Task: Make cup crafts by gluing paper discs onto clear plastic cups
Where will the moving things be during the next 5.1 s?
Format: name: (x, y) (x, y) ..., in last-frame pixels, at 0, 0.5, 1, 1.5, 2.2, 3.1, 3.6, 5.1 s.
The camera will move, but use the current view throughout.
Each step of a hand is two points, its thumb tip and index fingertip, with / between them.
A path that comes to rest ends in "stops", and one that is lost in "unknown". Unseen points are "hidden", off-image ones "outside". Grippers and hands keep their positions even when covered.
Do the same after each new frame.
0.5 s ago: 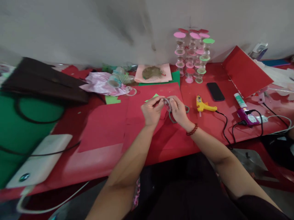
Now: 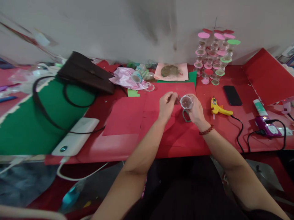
left hand: (176, 92)/(176, 98) (183, 99)/(186, 99) (181, 99)/(184, 98) (181, 99)/(184, 99) (177, 96)/(182, 94) (171, 90)/(171, 100) (184, 100)/(186, 101) (192, 101)/(188, 107)

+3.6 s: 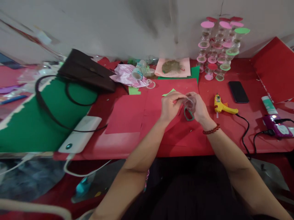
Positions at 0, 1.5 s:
left hand: (185, 97)/(188, 99) (193, 98)/(190, 105)

